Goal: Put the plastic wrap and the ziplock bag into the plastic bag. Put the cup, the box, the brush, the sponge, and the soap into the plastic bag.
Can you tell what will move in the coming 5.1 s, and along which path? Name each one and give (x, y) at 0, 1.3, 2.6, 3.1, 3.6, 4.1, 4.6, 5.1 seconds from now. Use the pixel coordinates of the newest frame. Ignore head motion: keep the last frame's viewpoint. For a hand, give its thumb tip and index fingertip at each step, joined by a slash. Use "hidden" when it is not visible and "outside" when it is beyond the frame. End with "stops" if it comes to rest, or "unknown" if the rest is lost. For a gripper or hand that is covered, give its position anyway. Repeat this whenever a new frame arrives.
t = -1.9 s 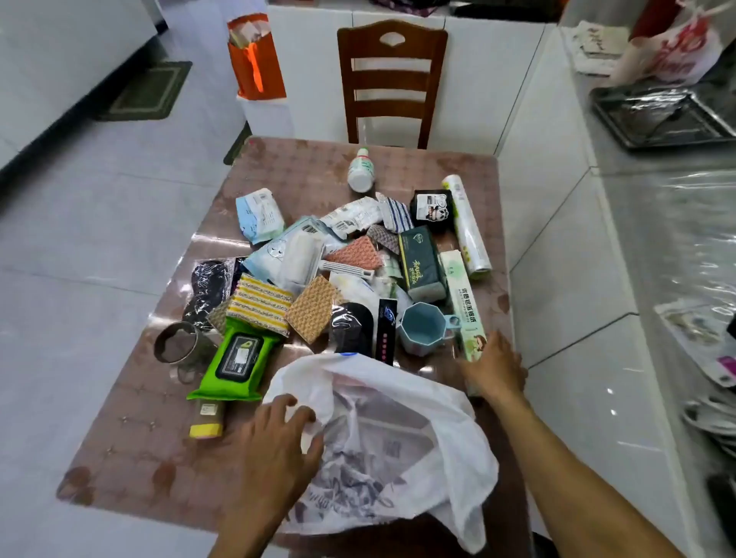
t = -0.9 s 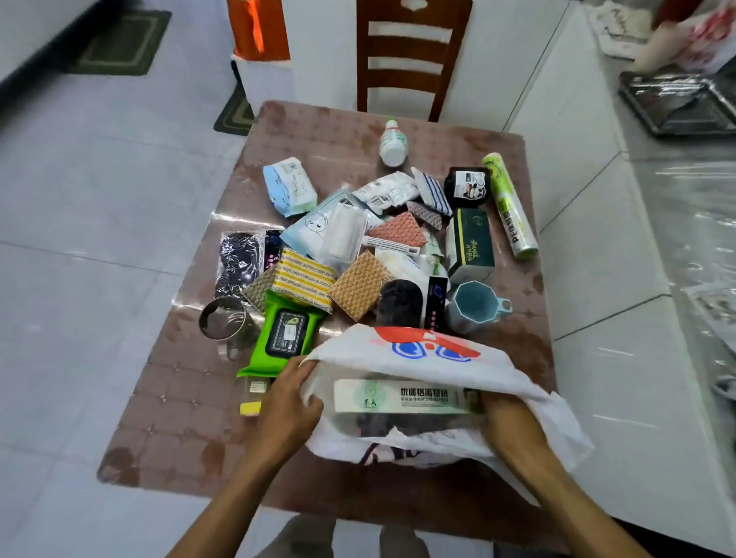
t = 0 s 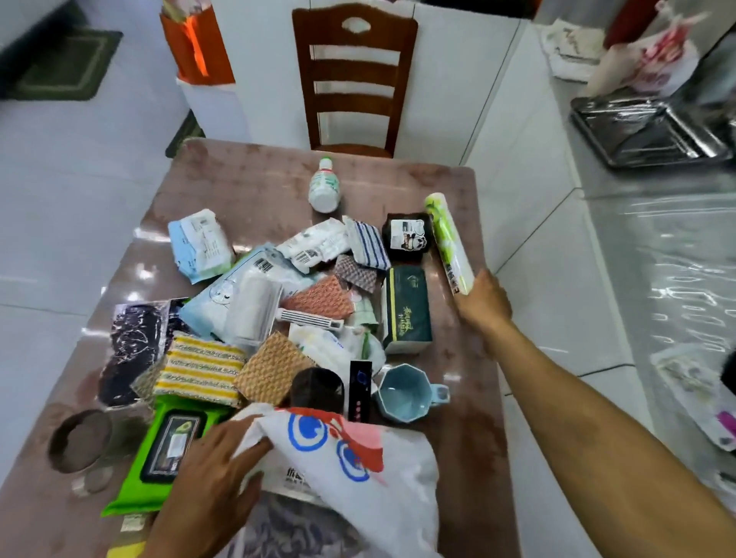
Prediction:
white plastic shopping bag: (345, 483) (293, 548) outside (301, 547) outside outside (307, 545) outside
green and white plastic wrap roll: (450, 244) (275, 532) outside outside outside outside (304, 548) (304, 548)
light blue cup: (405, 392) (405, 392) (405, 392) (405, 392) (405, 392) (405, 392) (406, 403) (302, 481)
left hand: (257, 465)/(271, 432) outside/(169, 491) outside outside outside outside (199, 532)/(219, 483) (239, 531)/(203, 407)
right hand: (450, 293)/(472, 279) (359, 557)/(358, 501) (348, 549)/(324, 488) (390, 521)/(376, 440) outside/(257, 521) outside/(242, 505) (406, 429)/(406, 400) (316, 512)/(307, 496)

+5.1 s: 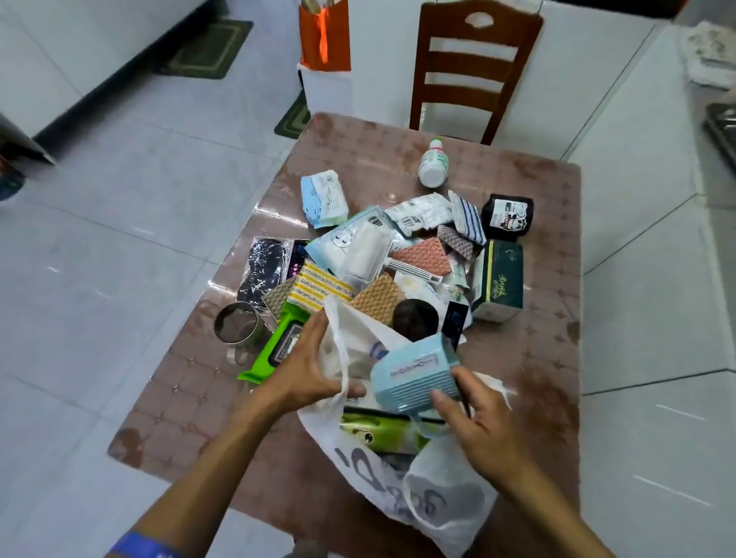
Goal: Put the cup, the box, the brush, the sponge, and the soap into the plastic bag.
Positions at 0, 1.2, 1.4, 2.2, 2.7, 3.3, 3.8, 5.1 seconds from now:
white plastic shopping bag: (408, 443) (417, 405) (415, 399) (405, 416) (409, 418) (430, 399) (426, 409) (423, 420)
light blue cup: (414, 374) (375, 370) stops
dark green box: (499, 280) (500, 274) (501, 272) (462, 391) (455, 386) (444, 384) stops
packet of black insoles: (427, 320) (427, 320) (427, 320) (427, 320) (427, 320) (415, 321) (407, 431) (396, 418)
tan woven sponge: (378, 299) (378, 299) (378, 299) (378, 299) (378, 299) (378, 299) (378, 299) (431, 262)
left hand: (366, 394)/(339, 307) (333, 349)/(347, 346) (313, 354)/(322, 366) (306, 329)/(333, 308) (319, 333)/(339, 310) (305, 319)/(330, 334) (307, 361)/(329, 324) (290, 341)/(341, 335)
right hand: (433, 390)/(426, 377) (493, 276)/(520, 252) (475, 283)/(518, 280) (459, 420)/(481, 367) (504, 391)/(515, 381) (424, 312)/(425, 305) (445, 409)/(441, 389) (446, 291)/(457, 270)

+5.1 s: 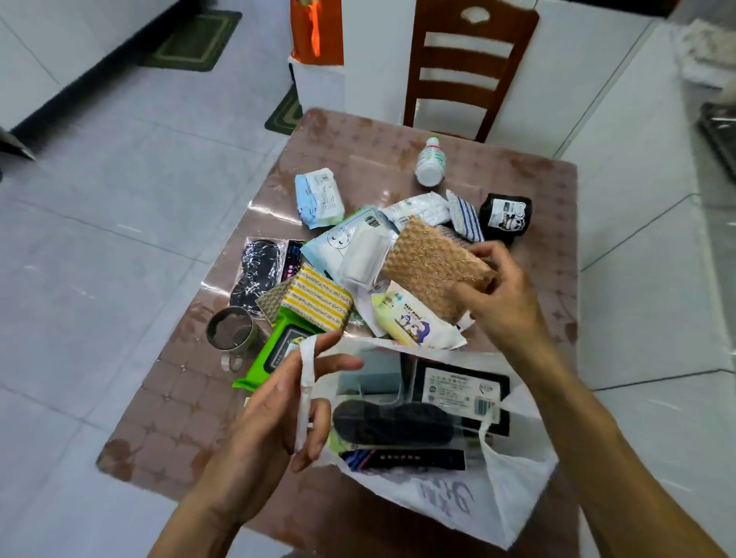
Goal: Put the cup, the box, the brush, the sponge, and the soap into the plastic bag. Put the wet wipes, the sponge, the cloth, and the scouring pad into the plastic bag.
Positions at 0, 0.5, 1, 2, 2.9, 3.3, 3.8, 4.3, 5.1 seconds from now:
white plastic shopping bag: (437, 443) (433, 436) (430, 431) (435, 475) (415, 442) (409, 425) (435, 427) (469, 492) (455, 480)
tan woven sponge: (435, 267) (355, 448) (355, 448) (355, 448) (355, 448) (355, 448) (355, 448) hidden hidden
white and yellow soap packet: (412, 319) (412, 319) (401, 309) (459, 472) hidden hidden (433, 459) stops
green wet wipes pack: (277, 351) (277, 351) (277, 351) (277, 351) (277, 351) (292, 346) (282, 338) (475, 381) (415, 414)
right hand: (452, 298)/(463, 277) (440, 361)/(439, 347) (399, 338)/(424, 310) (496, 491)/(497, 451) (406, 348)/(402, 338) (395, 337)/(380, 333) (503, 422)/(513, 399) (446, 404)/(437, 354) (417, 439)/(414, 384)

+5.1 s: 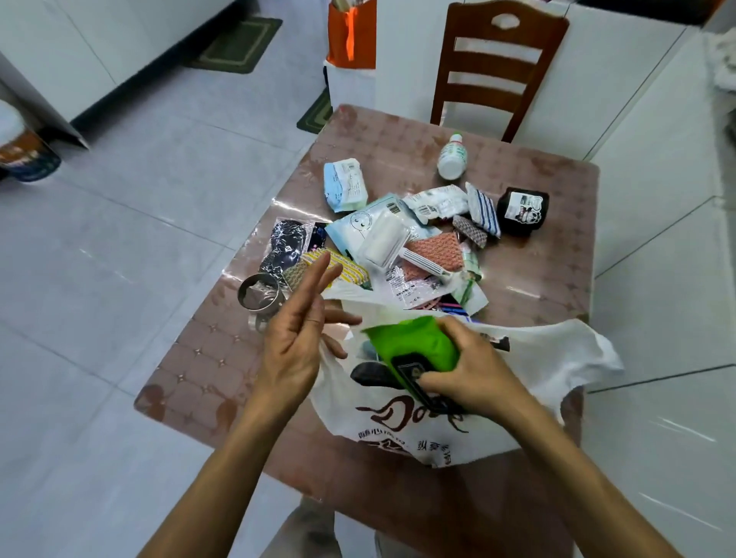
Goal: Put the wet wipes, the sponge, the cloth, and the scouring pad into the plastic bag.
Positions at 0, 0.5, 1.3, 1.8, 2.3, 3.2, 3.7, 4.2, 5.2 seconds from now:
white plastic shopping bag: (449, 391) (435, 369) (427, 358) (428, 382) (355, 362) (424, 376) (438, 337) (427, 378) (429, 306)
green wet wipes pack: (420, 362) (415, 355) (373, 383) (365, 389) stops
yellow striped sponge: (339, 268) (339, 268) (339, 268) (339, 268) (326, 250) (444, 386) stops
pink woven sponge: (434, 254) (434, 254) (434, 254) (434, 254) (434, 254) (434, 254) (431, 255) (465, 307) (425, 391)
left hand: (324, 297)/(325, 252) (381, 373)/(383, 347) (333, 339)/(361, 334) (367, 323)/(370, 300) (317, 336)/(326, 335) (393, 320)/(413, 304) (368, 311)/(404, 288) (380, 294)/(408, 276) (405, 289)/(417, 292)
right hand: (421, 382)/(421, 336) (408, 340)/(436, 318) (386, 371)/(399, 347) (417, 278)/(408, 263) (345, 260)/(349, 252) (513, 344)/(524, 337) (445, 256)/(453, 248) (472, 278)/(468, 248) (460, 235)/(479, 205)

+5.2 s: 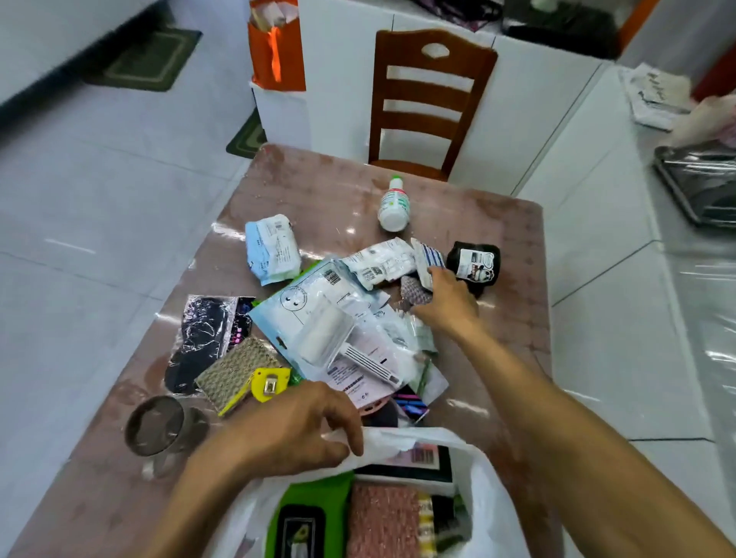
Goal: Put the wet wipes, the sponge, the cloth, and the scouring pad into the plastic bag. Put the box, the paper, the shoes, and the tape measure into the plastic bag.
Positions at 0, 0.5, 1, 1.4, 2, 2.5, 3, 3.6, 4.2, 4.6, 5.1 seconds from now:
white plastic shopping bag: (379, 500) (410, 471) outside outside outside outside outside outside outside outside outside
blue and white striped sponge: (428, 259) (427, 255) (376, 442) outside (338, 479) (328, 521) hidden hidden hidden hidden hidden
grey woven scouring pad: (415, 291) (430, 277) (459, 550) outside outside outside outside outside hidden hidden hidden
white lint roller: (325, 336) (325, 336) (325, 336) (325, 336) (325, 336) (325, 336) (325, 336) (325, 336) (325, 340) (330, 332) (366, 375)
left hand: (346, 449)/(364, 447) (348, 461)/(365, 454) (289, 528)/(314, 511) outside/(282, 458) outside/(297, 465) (240, 538)/(308, 467) outside outside outside/(291, 503) (208, 537)/(208, 541) outside
right hand: (410, 313)/(429, 274) (439, 279)/(441, 275) (481, 496)/(481, 483) outside (393, 551)/(378, 527) (448, 551)/(427, 530) (486, 516)/(469, 466) outside (352, 411)/(352, 395) (369, 388)/(374, 375) (451, 536)/(444, 507)

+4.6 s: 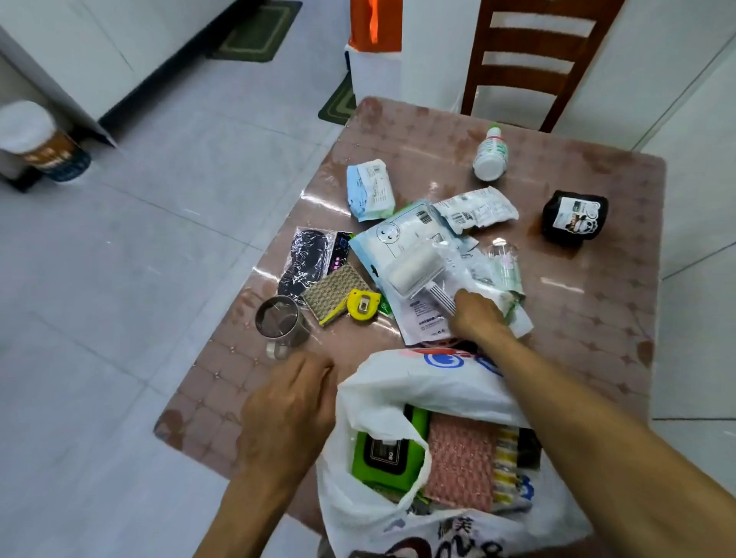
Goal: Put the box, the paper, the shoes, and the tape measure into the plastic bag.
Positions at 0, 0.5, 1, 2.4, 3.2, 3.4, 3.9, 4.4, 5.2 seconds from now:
white plastic shopping bag: (443, 460) (476, 479) (440, 511) (476, 445) (435, 471) (442, 464) (479, 482) (484, 541) (461, 438)
white lint roller: (415, 270) (464, 281) (400, 446) (393, 426) stops
flat white printed packet: (428, 313) (428, 313) (428, 313) (421, 305) (415, 307) (411, 306) (436, 240) (468, 456) (475, 446)
left hand: (331, 374)/(330, 379) (411, 455)/(403, 440) (361, 428)/(351, 405) (309, 287)/(403, 297) (284, 319)/(366, 329) (298, 322)/(374, 330) (317, 329)/(387, 310) (295, 375)/(390, 316) (308, 339)/(383, 327)
right hand: (452, 316)/(457, 307) (543, 401)/(538, 376) (491, 455)/(470, 428) (470, 310)/(466, 311) (441, 316)/(465, 309) (431, 317)/(451, 301) (465, 265)/(459, 254) (503, 391)/(480, 352) (433, 328)/(438, 324)

